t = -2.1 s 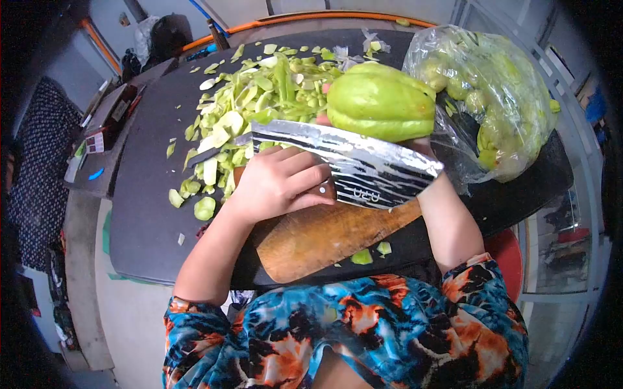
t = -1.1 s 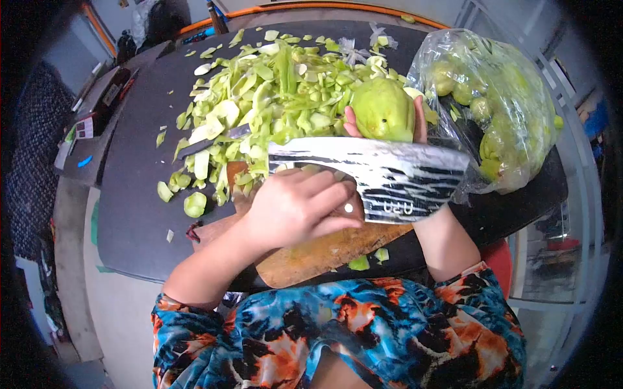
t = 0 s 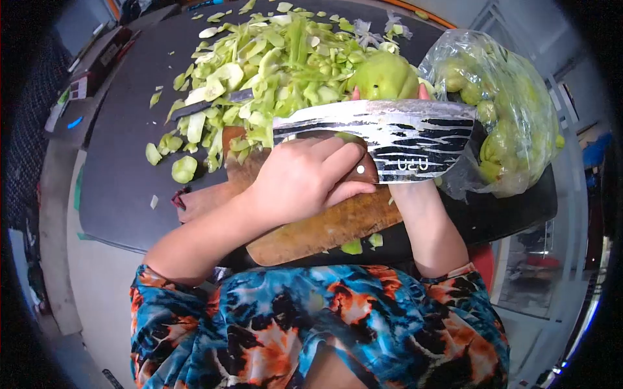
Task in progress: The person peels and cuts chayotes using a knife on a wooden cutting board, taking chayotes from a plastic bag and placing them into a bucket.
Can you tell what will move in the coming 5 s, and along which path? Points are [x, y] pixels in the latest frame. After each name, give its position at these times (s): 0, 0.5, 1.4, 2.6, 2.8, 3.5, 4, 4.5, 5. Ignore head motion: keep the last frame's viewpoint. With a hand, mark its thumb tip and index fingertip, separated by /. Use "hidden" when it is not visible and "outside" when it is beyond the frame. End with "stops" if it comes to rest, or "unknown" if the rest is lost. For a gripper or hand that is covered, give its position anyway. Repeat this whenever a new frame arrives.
striped cleaver with wooden handle: [375, 136] [374, 128] [361, 111] [374, 128] [380, 138] [284, 38] [360, 116] [270, 44] [360, 121]
green chayote: [386, 83] [393, 77] [409, 71] [396, 73] [393, 76] [396, 97] [385, 74] [406, 96] [389, 74]
left hand: [360, 194]/[350, 158] [365, 186]/[348, 154] [356, 178]/[336, 145] [368, 196]/[344, 162] [370, 201]/[350, 169] [284, 76]/[272, 78] [356, 176]/[333, 147] [279, 80]/[264, 86] [352, 183]/[331, 155]
right hand: [421, 89]/[371, 82] [430, 86]/[384, 77] [437, 85]/[401, 70] [362, 117]/[370, 88] [426, 88]/[378, 74] [443, 85]/[374, 65] [393, 89]/[363, 81] [455, 79]/[379, 53] [414, 85]/[377, 71]

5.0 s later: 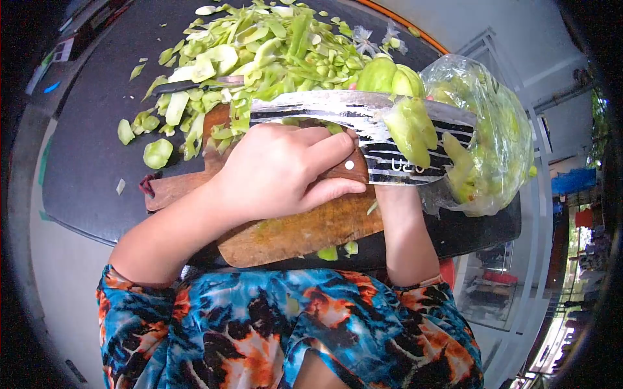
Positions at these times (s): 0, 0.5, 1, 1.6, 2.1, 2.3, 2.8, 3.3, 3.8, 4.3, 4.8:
striped cleaver with wooden handle: [365, 130] [319, 53] [378, 165] [377, 156] [339, 85] [374, 145] [342, 98] [369, 131] [358, 112] [317, 40] [357, 119]
green chayote: [391, 88] [395, 104] [399, 100] [400, 100] [406, 114] [405, 102] [404, 119] [392, 96] [391, 106] [423, 118] [398, 109]
left hand: [347, 191]/[330, 160] [309, 95]/[285, 91] [351, 218]/[343, 182] [355, 210]/[347, 173] [331, 138]/[307, 126] [352, 197]/[334, 168] [335, 145]/[311, 128] [351, 193]/[330, 160] [345, 164]/[320, 138] [291, 79]/[274, 83] [337, 177]/[309, 145]
right hand: [415, 103]/[379, 81] [430, 103]/[391, 78] [442, 105]/[388, 82] [437, 112]/[385, 84] [441, 114]/[409, 83] [440, 111]/[401, 83] [442, 107]/[394, 78] [418, 108]/[387, 88] [427, 105]/[391, 82] [462, 111]/[418, 76] [430, 111]/[400, 86]

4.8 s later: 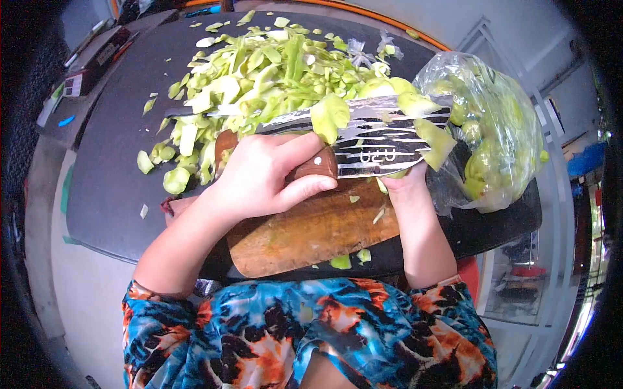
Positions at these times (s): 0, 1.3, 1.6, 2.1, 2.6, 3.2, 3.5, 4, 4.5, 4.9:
striped cleaver with wooden handle: [346, 133] [362, 159] [360, 155] [337, 109] [362, 163] [367, 168] [368, 160] [290, 66] [365, 164] [366, 162]
green chayote: [392, 117] [389, 106] [399, 103] [380, 134] [392, 108] [387, 111] [376, 110] [389, 125] [383, 115] [380, 115]
left hand: [332, 189]/[306, 163] [346, 205]/[333, 183] [344, 204]/[331, 173] [333, 163]/[312, 147] [347, 213]/[331, 189] [351, 221]/[333, 194] [355, 218]/[336, 187] [288, 107]/[272, 105] [346, 220]/[326, 187] [349, 218]/[330, 186]
right hand: [424, 113]/[391, 94] [420, 106]/[377, 94] [430, 108]/[387, 94] [417, 110]/[378, 90] [435, 109]/[373, 95] [423, 105]/[365, 97] [411, 107]/[362, 98] [429, 106]/[378, 87] [415, 113]/[376, 101] [419, 107]/[372, 92]

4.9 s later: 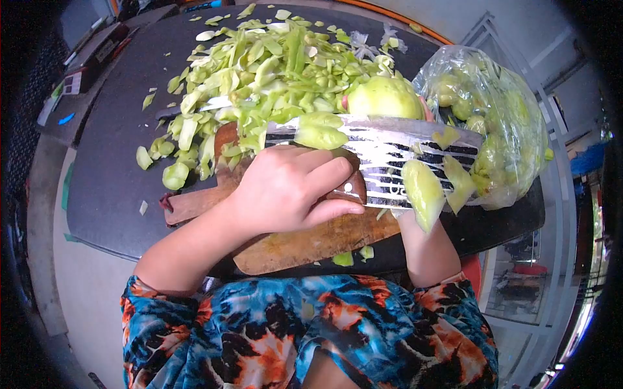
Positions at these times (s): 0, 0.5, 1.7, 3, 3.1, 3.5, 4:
striped cleaver with wooden handle: [370, 157] [280, 56] [374, 185] [371, 159] [362, 144] [365, 141] [346, 110]
green chayote: [385, 108] [384, 134] [390, 114] [387, 107] [395, 101] [382, 103] [372, 126]
left hand: [352, 215]/[332, 182] [279, 90]/[261, 93] [352, 233]/[349, 204] [355, 215]/[344, 180] [352, 200]/[337, 167] [354, 198]/[336, 164] [338, 156]/[316, 141]
right hand: [425, 101]/[375, 84] [430, 100]/[365, 86] [430, 100]/[376, 88] [427, 99]/[381, 88] [428, 100]/[390, 86] [417, 107]/[389, 90] [403, 105]/[367, 93]

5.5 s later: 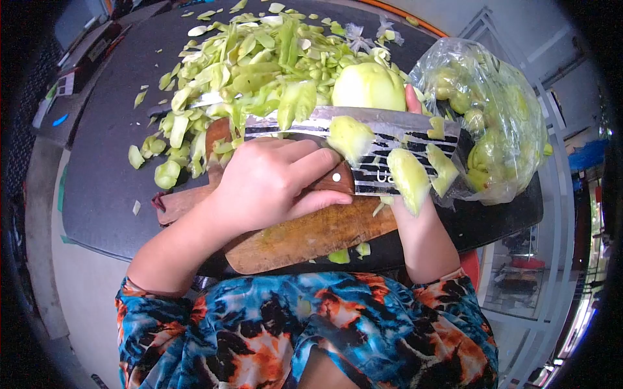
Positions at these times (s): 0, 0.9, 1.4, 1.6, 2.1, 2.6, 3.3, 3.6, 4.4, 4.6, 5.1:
striped cleaver with wooden handle: [354, 146] [353, 128] [345, 118] [343, 110] [340, 109] [246, 31] [279, 86] [277, 91] [276, 91] [276, 93] [344, 108]
green chayote: [370, 94] [357, 95] [358, 96] [351, 100] [351, 96] [354, 117] [364, 111] [368, 111] [386, 101] [389, 103] [403, 107]
left hand: [334, 206]/[327, 166] [344, 190]/[325, 153] [332, 172]/[314, 147] [337, 168]/[318, 144] [333, 166]/[313, 140] [222, 50]/[242, 61] [257, 117]/[256, 86] [273, 108]/[267, 72] [261, 131]/[259, 102] [266, 130]/[250, 110] [314, 160]/[306, 132]
right hand: [419, 86]/[356, 85] [396, 108]/[366, 95] [388, 107]/[365, 93] [381, 100]/[355, 89] [379, 103]/[353, 92] [400, 89]/[344, 86] [401, 101]/[368, 82] [404, 101]/[373, 84] [421, 98]/[387, 75] [431, 91]/[394, 78] [438, 96]/[395, 75]

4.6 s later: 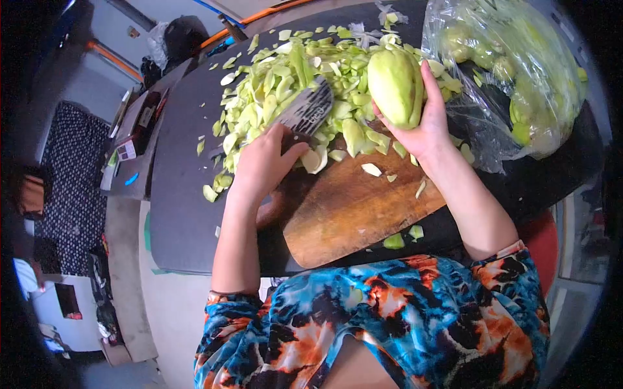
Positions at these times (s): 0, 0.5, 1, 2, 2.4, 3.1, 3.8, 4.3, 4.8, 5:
striped cleaver with wooden handle: [300, 115] [347, 111] [384, 157] [384, 156] [392, 158] [380, 152] [361, 125] [275, 77] [363, 130] [369, 135]
green chayote: [395, 88] [408, 87] [392, 94] [388, 94] [374, 98] [385, 91] [371, 89] [374, 105] [383, 87] [376, 88]
left hand: [301, 147]/[285, 135] [337, 162]/[322, 142] [373, 200]/[370, 177] [373, 200]/[369, 176] [379, 205]/[373, 181] [371, 201]/[360, 177] [359, 178]/[340, 157] [275, 118]/[269, 119] [354, 182]/[338, 159] [358, 190]/[344, 165]
right hand: [425, 61]/[393, 63] [435, 63]/[390, 60] [421, 75]/[381, 79] [415, 72]/[373, 78] [381, 109]/[379, 74] [408, 81]/[380, 71] [387, 93]/[368, 87] [404, 73]/[367, 73] [417, 71]/[366, 76] [413, 68]/[357, 79]

